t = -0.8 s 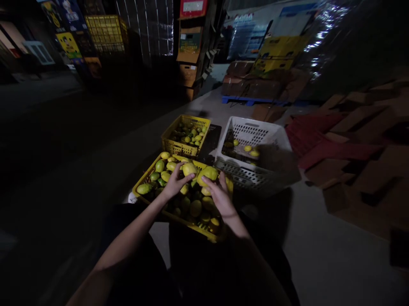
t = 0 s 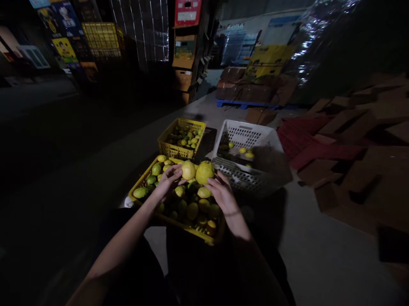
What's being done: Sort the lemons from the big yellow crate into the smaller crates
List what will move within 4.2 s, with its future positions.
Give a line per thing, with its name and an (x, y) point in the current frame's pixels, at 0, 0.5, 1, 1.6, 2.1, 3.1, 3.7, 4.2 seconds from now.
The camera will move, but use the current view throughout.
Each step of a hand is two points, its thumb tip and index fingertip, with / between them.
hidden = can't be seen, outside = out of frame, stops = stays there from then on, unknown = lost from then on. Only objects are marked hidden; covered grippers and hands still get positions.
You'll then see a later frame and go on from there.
small pale yellow lemon: (188, 170) (183, 169) (180, 173) (185, 178) (184, 183) (183, 179) (187, 177) (187, 177)
plump greenish-yellow lemon: (204, 173) (199, 173) (195, 175) (198, 181) (198, 181) (197, 181) (203, 178) (204, 179)
left hand: (183, 171)/(182, 166) (187, 172)/(187, 169) (185, 169)/(182, 165) (183, 172)/(187, 175) (185, 174)/(186, 179) (189, 187)/(185, 177) (191, 185)/(189, 171) (187, 174)/(188, 173)
right hand: (207, 177)/(211, 172) (207, 178)/(210, 172) (194, 175)/(193, 170) (202, 178)/(200, 179) (198, 180)/(198, 180) (194, 188)/(194, 180) (197, 188)/(201, 171) (207, 177)/(203, 176)

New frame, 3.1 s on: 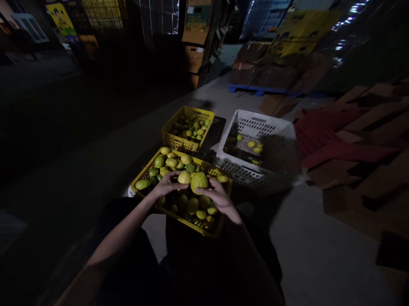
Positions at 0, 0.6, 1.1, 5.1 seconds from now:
plump greenish-yellow lemon: (199, 182) (204, 179) (205, 180) (259, 153)
left hand: (189, 187)/(186, 175) (192, 186)/(191, 169) (188, 175)/(190, 171) (195, 191)/(200, 179)
right hand: (195, 189)/(196, 179) (198, 190)/(203, 172) (210, 181)/(205, 176) (261, 181)/(242, 173)

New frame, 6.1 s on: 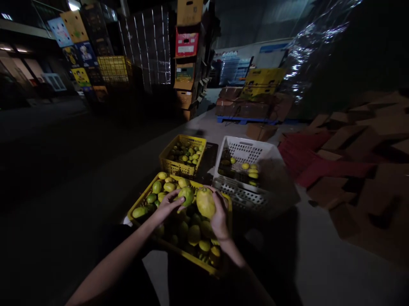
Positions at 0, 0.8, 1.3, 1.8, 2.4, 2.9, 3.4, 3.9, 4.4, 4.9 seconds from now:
large bumpy yellow lemon: (223, 205) (193, 199) (195, 200) (196, 202) (200, 195) (198, 200) (196, 205) (198, 203) (198, 204) (199, 207)
green lemon: (186, 196) (178, 197) (181, 196) (186, 194) (183, 190) (184, 195) (180, 195) (183, 193) (182, 195) (177, 197)
left hand: (185, 197)/(186, 192) (181, 202)/(178, 191) (177, 186)/(185, 200) (193, 196)/(184, 188) (183, 191)/(181, 187) (181, 189)/(185, 191) (185, 191)/(185, 196) (182, 188)/(183, 192) (182, 189)/(184, 190) (176, 185)/(184, 193)

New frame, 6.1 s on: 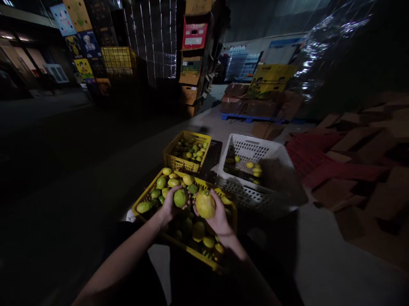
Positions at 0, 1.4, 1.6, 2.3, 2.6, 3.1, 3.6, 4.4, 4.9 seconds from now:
large bumpy yellow lemon: (205, 204) (197, 198) (198, 198) (199, 193) (203, 193) (206, 196) (201, 197) (206, 191) (207, 189)
green lemon: (180, 198) (177, 192) (179, 193) (179, 188) (179, 189) (182, 191) (180, 189) (175, 185) (175, 183)
left hand: (182, 186)/(187, 192) (173, 184)/(183, 189) (174, 187)/(184, 190) (174, 183)/(182, 192) (179, 184)/(182, 192) (189, 196)/(186, 187) (186, 201)/(179, 178) (184, 196)/(172, 175) (182, 194)/(173, 175)
right hand: (210, 188)/(202, 193) (197, 192)/(198, 192) (197, 193)/(198, 192) (202, 191)/(195, 195) (213, 188)/(195, 193) (218, 192)/(203, 190) (192, 204)/(205, 184) (197, 201)/(213, 181) (201, 201)/(209, 179)

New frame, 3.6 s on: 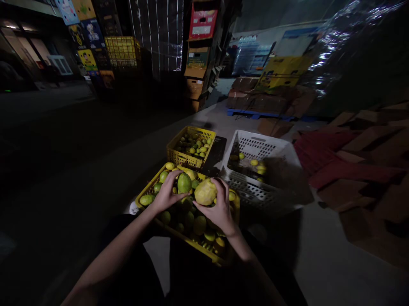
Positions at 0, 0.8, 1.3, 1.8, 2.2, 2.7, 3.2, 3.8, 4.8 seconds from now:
large bumpy yellow lemon: (205, 192) (210, 186) (212, 185) (214, 187) (212, 190) (209, 195) (207, 197) stops
green lemon: (184, 184) (180, 179) (179, 178) (180, 178) (178, 178) (180, 177) (176, 183) (180, 188) (181, 189)
left hand: (190, 195)/(184, 172) (189, 190)/(176, 169) (186, 188)/(178, 169) (182, 182)/(183, 170) (171, 171)/(184, 176) (176, 173)/(183, 179) (174, 174)/(183, 180) (178, 178)/(186, 182) (177, 182)/(184, 183)
right hand: (196, 198)/(210, 179) (201, 195)/(217, 176) (206, 195)/(214, 174) (208, 195)/(207, 179) (214, 189)/(206, 181) (213, 179)/(203, 186) (210, 182)/(202, 188) (210, 182)/(203, 188) (207, 185)/(202, 188)

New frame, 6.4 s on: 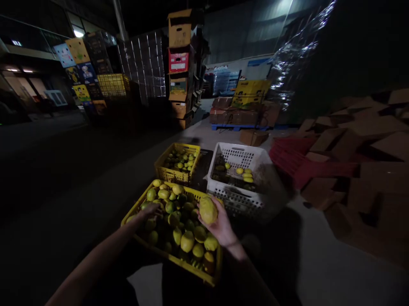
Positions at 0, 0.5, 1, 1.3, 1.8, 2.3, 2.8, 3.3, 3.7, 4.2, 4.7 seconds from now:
large bumpy yellow lemon: (208, 210) (197, 225) (185, 240) stops
round yellow lemon: hidden (204, 211) (204, 211) (204, 211) (204, 211) (208, 218) (206, 212) (204, 203) (194, 202) (190, 207) (190, 207)
mottled green-yellow lemon: hidden hidden hidden hidden hidden hidden (174, 216) (173, 196) (175, 203) stops

